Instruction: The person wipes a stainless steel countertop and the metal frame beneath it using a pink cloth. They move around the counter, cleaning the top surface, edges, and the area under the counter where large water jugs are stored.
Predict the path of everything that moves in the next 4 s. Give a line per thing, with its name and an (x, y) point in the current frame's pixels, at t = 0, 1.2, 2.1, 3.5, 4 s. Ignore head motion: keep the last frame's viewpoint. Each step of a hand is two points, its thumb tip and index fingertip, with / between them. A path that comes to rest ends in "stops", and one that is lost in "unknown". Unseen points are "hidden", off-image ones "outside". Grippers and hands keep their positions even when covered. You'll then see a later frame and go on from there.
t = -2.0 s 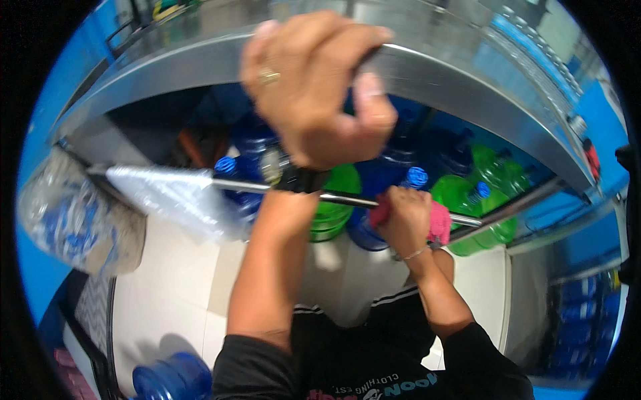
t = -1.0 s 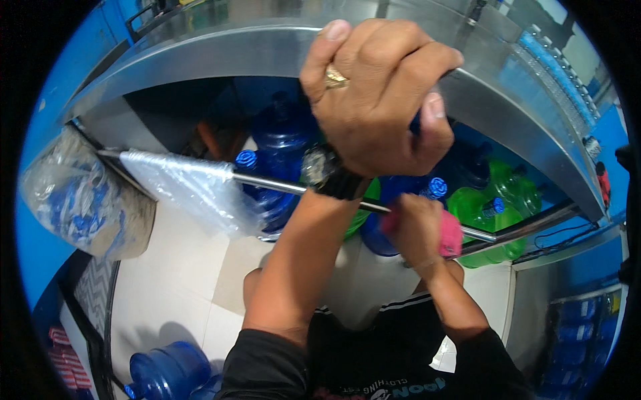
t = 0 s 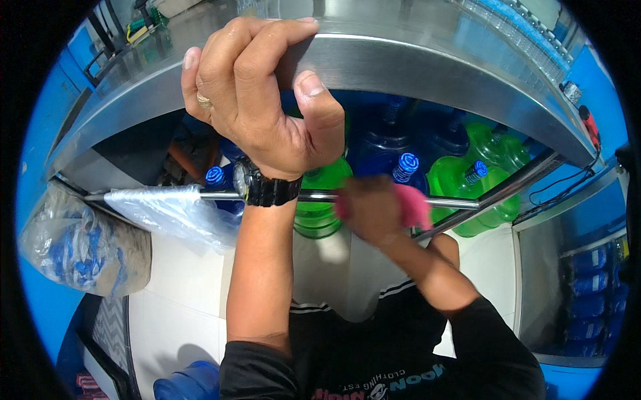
pink cloth: (406, 206) (276, 199) (225, 209) (419, 200) (305, 193)
left hand: (325, 72)/(299, 23) (295, 74)/(267, 24) (325, 79)/(301, 31) (267, 75)/(238, 30) (282, 76)/(259, 29)
right hand: (348, 201)/(350, 195) (228, 197)/(232, 194) (229, 193)/(234, 195) (382, 210)/(382, 199) (264, 198)/(271, 191)

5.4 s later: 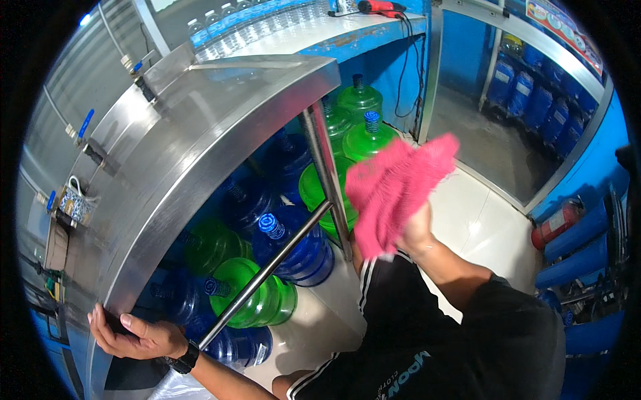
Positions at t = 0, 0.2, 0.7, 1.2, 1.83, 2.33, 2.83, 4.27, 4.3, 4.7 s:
pink cloth: (396, 190) (315, 174) (318, 132) (318, 132) (316, 136) (323, 135) (318, 160) (342, 150) (344, 155) (321, 149)
left hand: (117, 318)/(94, 304) (118, 318)/(94, 305) (117, 319)/(93, 308) (117, 322)/(93, 310) (119, 321)/(94, 311) (122, 321)/(96, 308) (125, 318)/(100, 307) (124, 325)/(96, 320) (124, 326)/(96, 321) (119, 320)/(94, 312)
right hand: (393, 180)/(378, 172) (324, 174)/(336, 141) (319, 144)/(317, 124) (313, 145)/(314, 123) (317, 141)/(325, 111) (313, 146)/(313, 135) (319, 148)/(327, 117) (313, 160)/(316, 141) (311, 167)/(314, 150) (309, 163)/(307, 149)

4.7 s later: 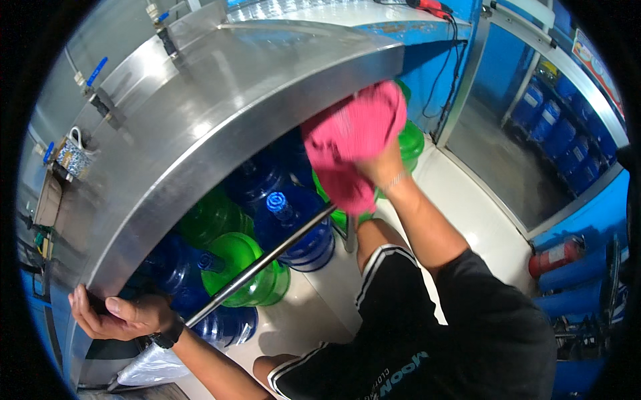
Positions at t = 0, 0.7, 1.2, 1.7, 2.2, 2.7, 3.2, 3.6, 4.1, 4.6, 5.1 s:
pink cloth: (353, 135) (356, 115) (355, 130) (358, 140) (357, 161) (364, 152) (375, 135) (353, 232) (347, 219) (351, 191) (347, 233)
left hand: (104, 298)/(76, 286) (108, 294)/(80, 278) (110, 293)/(83, 278) (111, 293)/(83, 277) (110, 292)/(82, 274) (111, 290)/(82, 274) (106, 293)/(76, 277) stops
right hand: (337, 148)/(338, 132) (328, 133)/(354, 98) (345, 136)/(354, 112) (353, 154)/(351, 126) (338, 168)/(342, 147) (336, 161)/(347, 136) (347, 149)/(356, 128) (338, 223)/(343, 210) (338, 220)/(361, 195) (346, 192)/(373, 172) (345, 218)/(351, 212)

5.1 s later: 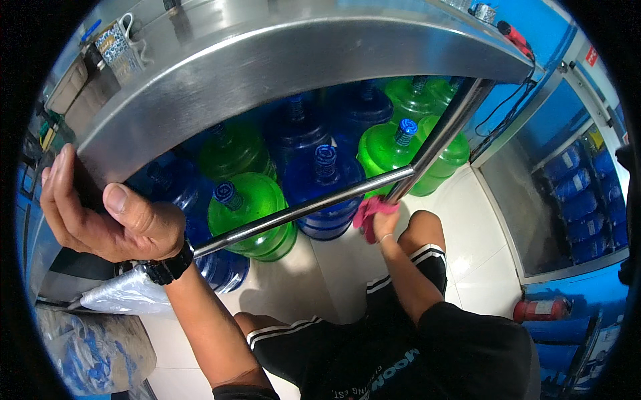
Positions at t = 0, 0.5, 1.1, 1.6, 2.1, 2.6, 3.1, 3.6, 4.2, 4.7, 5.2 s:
pink cloth: (373, 213) (374, 208) (401, 167) (436, 140) (315, 126) (419, 100) (309, 104) (377, 76) (454, 71) (327, 81) (199, 116)
left hand: (109, 185)/(67, 148) (106, 198)/(58, 162) (113, 185)/(77, 152) (120, 187)/(86, 150) (123, 182)/(92, 148) (98, 196)/(85, 157) (75, 222)/(50, 203) (98, 203)/(53, 200) (98, 207)/(52, 203) (99, 205)/(52, 201) (92, 206)/(51, 202)
right hand: (377, 198)/(384, 194) (372, 198)/(386, 194) (394, 171)/(414, 155) (424, 142)/(438, 122) (239, 138)/(292, 46) (358, 137)/(338, 81) (317, 160)/(298, 142) (381, 122)/(328, 83) (428, 111)/(395, 68) (339, 132)/(267, 110) (179, 207)/(175, 190)

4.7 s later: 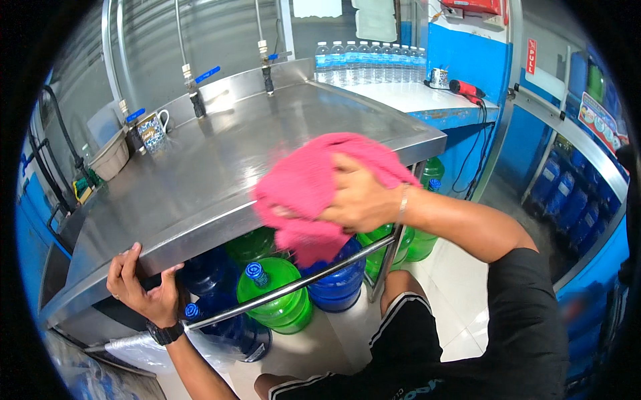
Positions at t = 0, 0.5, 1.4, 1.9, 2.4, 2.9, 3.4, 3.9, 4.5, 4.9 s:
pink cloth: (322, 190) (252, 211) (234, 218) (412, 149) (200, 233) (401, 153) (238, 227) (291, 195) (419, 154) (201, 229)
left hand: (173, 258)/(135, 244) (163, 259)/(131, 245) (155, 262)/(128, 247) (166, 257)/(129, 244) (149, 267)/(123, 249) (171, 256)/(133, 245) (156, 260)/(129, 246) (174, 256)/(138, 245) (178, 255)/(137, 244) (155, 257)/(130, 246)
right hand: (333, 218)/(294, 209) (240, 265)/(237, 254) (201, 260)/(179, 243) (379, 179)/(361, 141) (178, 270)/(171, 258) (374, 176)/(355, 136) (213, 254)/(170, 230) (261, 229)/(217, 190) (390, 176)/(378, 135) (176, 263)/(140, 225)

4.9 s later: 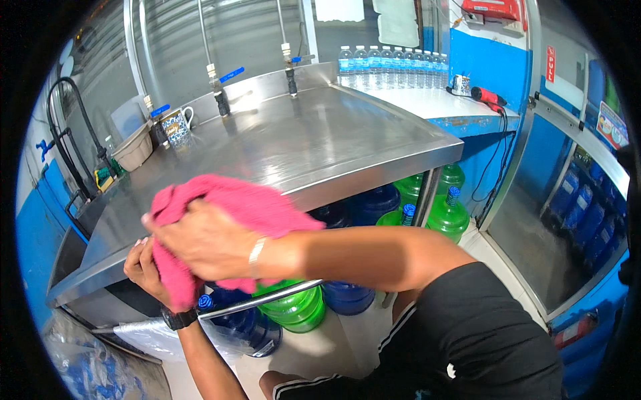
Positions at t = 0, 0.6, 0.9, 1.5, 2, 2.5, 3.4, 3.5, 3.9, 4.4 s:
pink cloth: (220, 222) (429, 164) (226, 250) (369, 192) (179, 248) (111, 263) (141, 258) (144, 253) (74, 277) (131, 251)
left hand: (173, 246)/(149, 234) (185, 249)/(148, 236) (161, 252)/(136, 239) (201, 254)/(158, 240) (243, 234)/(173, 227) (119, 258)/(86, 260) (150, 245)/(119, 255) (150, 239)/(124, 252) (69, 271)/(67, 287) (126, 236)/(108, 254)
right hand: (193, 252)/(161, 214) (390, 185)/(391, 135) (194, 258)/(164, 226) (347, 204)/(317, 154) (178, 241)/(143, 226) (278, 216)/(237, 162) (276, 213)/(244, 161) (274, 213)/(247, 159) (272, 214)/(245, 162) (273, 215)/(251, 154)

